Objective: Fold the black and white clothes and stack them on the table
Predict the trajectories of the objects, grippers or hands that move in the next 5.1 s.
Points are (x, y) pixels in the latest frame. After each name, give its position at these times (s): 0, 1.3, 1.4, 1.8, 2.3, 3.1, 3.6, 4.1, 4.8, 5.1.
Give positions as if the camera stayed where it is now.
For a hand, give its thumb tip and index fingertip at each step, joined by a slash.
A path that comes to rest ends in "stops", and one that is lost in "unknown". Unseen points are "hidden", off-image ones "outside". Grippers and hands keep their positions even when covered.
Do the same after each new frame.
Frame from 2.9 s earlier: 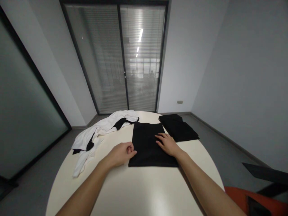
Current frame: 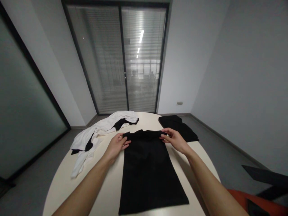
plain black garment: (150, 169) (146, 158) (146, 159) (147, 159) (146, 159) (145, 158) (145, 156) (146, 156) (147, 156) (145, 150)
left hand: (128, 137)/(127, 134) (124, 167)/(124, 162) (123, 170)/(124, 164) (127, 149)/(129, 147) (125, 147)/(128, 145) (128, 142)/(128, 141) (127, 142)/(127, 141) (130, 145)/(130, 140) (147, 166)/(145, 147) (148, 157)/(143, 148)
right hand: (161, 135)/(161, 132) (170, 168)/(167, 162) (171, 171)/(166, 164) (163, 152)/(164, 152) (162, 145)/(159, 143) (161, 144)/(160, 142) (161, 142)/(160, 142) (159, 141)/(157, 140) (152, 169)/(146, 144) (155, 158)/(150, 143)

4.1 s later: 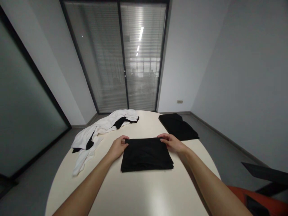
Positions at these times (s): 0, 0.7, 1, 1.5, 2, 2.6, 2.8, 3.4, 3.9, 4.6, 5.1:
plain black garment: (146, 154) (147, 154) (145, 148) (149, 153) (152, 157) (154, 153) (157, 149) (176, 122) (178, 123) (181, 124) (179, 125)
left hand: (130, 143)/(130, 139) (147, 163)/(145, 145) (148, 155)/(144, 146) (145, 152)/(145, 147) (150, 165)/(152, 148) (150, 162)/(151, 146) (149, 155)/(146, 142) (147, 154)/(144, 143) (147, 154)/(144, 144) (142, 148)/(141, 140) (102, 134)/(97, 130)
right hand: (159, 139)/(157, 138) (153, 167)/(146, 142) (155, 156)/(150, 141) (154, 141)/(163, 149) (153, 145)/(162, 148) (157, 142)/(159, 136) (160, 138)/(158, 133) (174, 112)/(172, 110) unknown

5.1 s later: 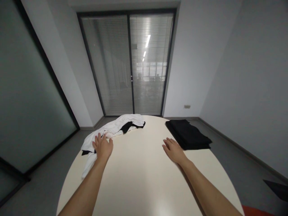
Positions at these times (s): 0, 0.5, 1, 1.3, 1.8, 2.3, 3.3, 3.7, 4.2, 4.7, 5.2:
white T-shirt: (112, 127) (112, 126) (125, 135) (128, 135) (142, 149) (147, 167) (149, 176) (148, 180) stops
left hand: (109, 138)/(105, 133) (117, 136)/(115, 125) (130, 145)/(130, 135) (133, 145)/(135, 145) (151, 161)/(152, 162) (145, 155)/(144, 144) (147, 159)/(150, 150) (147, 158)/(149, 154) (149, 158)/(150, 152) (144, 153)/(145, 155) (147, 150)/(147, 146)
right hand: (164, 145)/(164, 141) (164, 146)/(163, 141) (164, 146)/(163, 142) (164, 146)/(162, 142) (155, 159)/(151, 152) (154, 169)/(156, 171) (158, 155)/(153, 148) (158, 152)/(156, 144) (155, 151)/(153, 142) (156, 149)/(155, 140) (152, 152)/(148, 150)

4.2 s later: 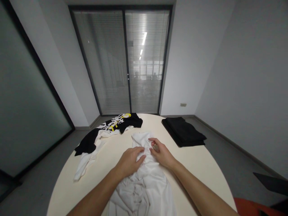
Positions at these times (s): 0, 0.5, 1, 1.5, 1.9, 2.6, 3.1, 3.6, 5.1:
left hand: (144, 157)/(145, 150) (139, 152)/(141, 153) (142, 149)/(142, 145) (132, 140)/(134, 142) (117, 132)/(119, 134) (131, 150)/(127, 136) (126, 143)/(122, 135) (124, 149)/(126, 146) (122, 139)/(120, 143)
right hand: (151, 149)/(149, 141) (151, 147)/(150, 139) (147, 150)/(143, 149) (153, 145)/(151, 142) (167, 132)/(163, 132) (165, 138)/(168, 132) (166, 139)/(170, 129) (166, 142)/(167, 143) (171, 133)/(171, 136)

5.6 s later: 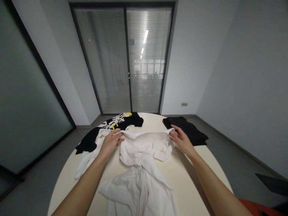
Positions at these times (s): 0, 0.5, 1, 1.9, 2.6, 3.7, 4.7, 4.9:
white T-shirt: (143, 173) (142, 173) (139, 169) (139, 152) (138, 147) (141, 146) (142, 141) (147, 148)
left hand: (122, 134)/(121, 132) (137, 161)/(140, 156) (117, 138)/(118, 133) (120, 136)/(121, 134) (124, 138)/(125, 138) (138, 144)/(136, 143) (113, 132)/(114, 130) (137, 146)/(138, 137)
right hand: (171, 133)/(170, 129) (162, 157)/(161, 152) (174, 134)/(172, 133) (169, 136)/(167, 135) (161, 147)/(159, 148) (139, 167)/(143, 154) (168, 130)/(166, 130) (161, 134)/(160, 140)

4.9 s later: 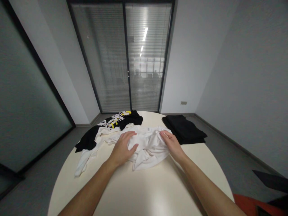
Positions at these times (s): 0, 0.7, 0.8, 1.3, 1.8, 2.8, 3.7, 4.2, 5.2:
white T-shirt: (146, 146) (140, 143) (139, 143) (144, 139) (140, 140) (146, 139) (149, 170) (147, 171) (144, 148)
right hand: (160, 132)/(159, 138) (151, 162)/(154, 158) (153, 155)/(154, 154) (174, 128)/(176, 126) (164, 139)/(163, 136) (188, 123)/(187, 121) (200, 163)/(173, 159) (169, 170)/(158, 162) (165, 147)/(161, 143)

